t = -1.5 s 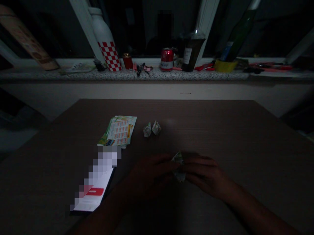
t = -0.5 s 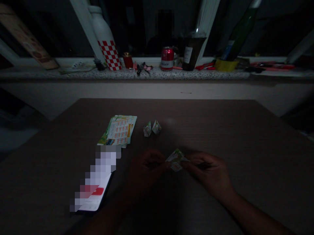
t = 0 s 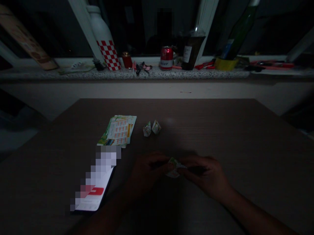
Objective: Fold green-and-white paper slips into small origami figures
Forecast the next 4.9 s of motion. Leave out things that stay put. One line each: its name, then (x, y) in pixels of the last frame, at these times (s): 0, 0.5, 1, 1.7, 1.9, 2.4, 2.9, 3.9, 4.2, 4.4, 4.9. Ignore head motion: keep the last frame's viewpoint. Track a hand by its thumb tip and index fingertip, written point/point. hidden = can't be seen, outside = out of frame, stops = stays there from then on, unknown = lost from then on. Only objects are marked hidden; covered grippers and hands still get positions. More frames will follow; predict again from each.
green-and-white folded paper slip: (174, 168) (175, 174) (176, 176) (177, 179) (177, 176) (178, 180) (178, 181) (176, 172) (176, 169) (176, 165) (174, 163)
left hand: (174, 166)/(176, 166) (175, 169)/(175, 172) (174, 170)/(175, 170) (175, 170)/(176, 171) (175, 168)/(175, 166) (175, 173)/(177, 174) (175, 172)/(176, 173) (175, 167)/(177, 170) (174, 165)/(176, 168) (175, 165)/(175, 162) (168, 156)/(171, 160)
right hand: (180, 170)/(177, 164) (178, 174)/(173, 171) (180, 171)/(178, 170) (180, 171)/(178, 173) (181, 168)/(179, 169) (180, 173)/(178, 176) (180, 174)/(179, 176) (180, 169)/(177, 171) (180, 168)/(178, 172) (180, 166)/(180, 169) (182, 166)/(180, 165)

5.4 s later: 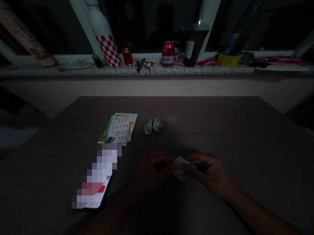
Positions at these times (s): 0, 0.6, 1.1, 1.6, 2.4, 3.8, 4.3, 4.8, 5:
green-and-white folded paper slip: (181, 168) (182, 170) (180, 176) (181, 181) (179, 181) (178, 164) (181, 159) (174, 172) (172, 178)
left hand: (177, 165)/(177, 168) (180, 168)/(180, 170) (179, 170)/(178, 175) (180, 171)/(179, 177) (179, 167)/(179, 174) (175, 168)/(177, 168) (180, 180)/(184, 167) (174, 158)/(171, 164) (178, 163)/(176, 161)
right hand: (182, 166)/(180, 167) (181, 168)/(179, 172) (180, 166)/(179, 171) (180, 168)/(180, 173) (182, 168)/(183, 175) (184, 164)/(184, 163) (185, 163)/(185, 161) (185, 168)/(179, 163) (184, 173)/(180, 168)

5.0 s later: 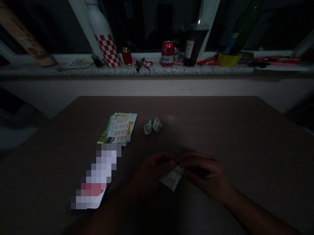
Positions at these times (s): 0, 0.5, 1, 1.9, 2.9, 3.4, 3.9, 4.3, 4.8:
green-and-white folded paper slip: (172, 178) (175, 167) (178, 180) hidden (177, 169) (175, 158) (181, 167) (180, 171) (180, 171)
left hand: (178, 163)/(176, 161) (177, 171)/(178, 167) (179, 172)/(182, 173) (174, 167)/(175, 167) (169, 164)/(177, 159) (175, 162)/(173, 165) (180, 170)/(178, 167) (176, 166)/(175, 168) (175, 164)/(174, 166)
right hand: (183, 172)/(179, 168) (184, 169)/(182, 169) (183, 173)/(183, 174) (184, 175)/(180, 178) (187, 170)/(186, 173) (185, 162)/(186, 161) (181, 166)/(183, 168) (182, 165)/(182, 166) (183, 164)/(181, 164)

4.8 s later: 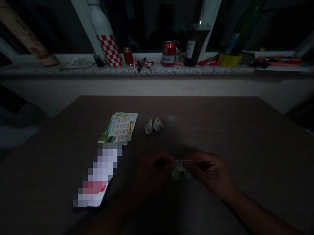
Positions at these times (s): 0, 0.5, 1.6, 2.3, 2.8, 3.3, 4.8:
left hand: (175, 163)/(174, 165) (173, 163)/(174, 165) (175, 174)/(178, 176) (176, 165)/(176, 166) (175, 164)/(174, 164) (180, 175)/(181, 175) (179, 174)/(179, 175)
right hand: (184, 163)/(182, 164) (184, 163)/(182, 161) (192, 173)/(190, 176) (187, 166)/(187, 161) (184, 164)/(189, 165) (186, 176)/(185, 175) (190, 173)/(189, 173)

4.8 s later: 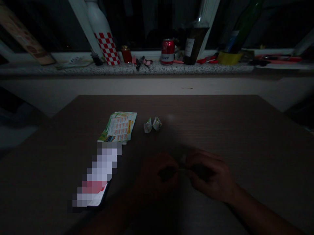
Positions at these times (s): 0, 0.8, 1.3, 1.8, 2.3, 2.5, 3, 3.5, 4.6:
green-and-white folded paper slip: (183, 166) (184, 166) (185, 165) (178, 173) (179, 163) (179, 159) (178, 159) (180, 163) (180, 162)
left hand: (178, 173)/(179, 174) (177, 174)/(176, 176) (176, 164)/(178, 165) (175, 161)/(180, 163) (173, 161)/(173, 148) (174, 169)/(174, 154) (173, 166)/(173, 158) (175, 170)/(178, 162) (174, 160)/(173, 164)
right hand: (189, 172)/(188, 171) (192, 173)/(190, 176) (193, 161)/(192, 154) (191, 168)/(182, 160) (190, 161)/(182, 156) (191, 157)/(184, 152) (190, 164)/(184, 156) (187, 172)/(181, 161) (186, 158)/(191, 166)

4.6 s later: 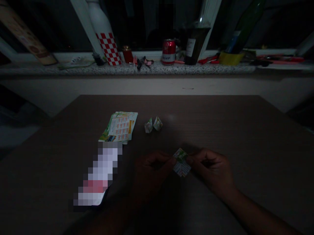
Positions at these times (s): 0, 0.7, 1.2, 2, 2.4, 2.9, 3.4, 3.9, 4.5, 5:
green-and-white folded paper slip: (181, 163) (180, 166) (183, 167) (185, 172) (183, 167) (183, 163) (183, 158) (181, 151) (179, 156) (181, 155)
left hand: (174, 160)/(173, 164) (177, 162)/(175, 157) (177, 159)/(179, 162) (175, 164)/(174, 169) (173, 160)/(173, 165) (173, 159)/(173, 164) (172, 156)/(172, 159) (171, 154)/(172, 157) (169, 160)/(174, 156) (171, 163)/(174, 157)
right hand: (187, 158)/(191, 166) (185, 162)/(192, 169) (178, 165)/(181, 173) (186, 159)/(187, 172) (186, 161)/(185, 172) (178, 166)/(180, 175) (176, 167)/(181, 174) (180, 161)/(180, 163) (191, 161)/(186, 158) (188, 161)/(187, 158)

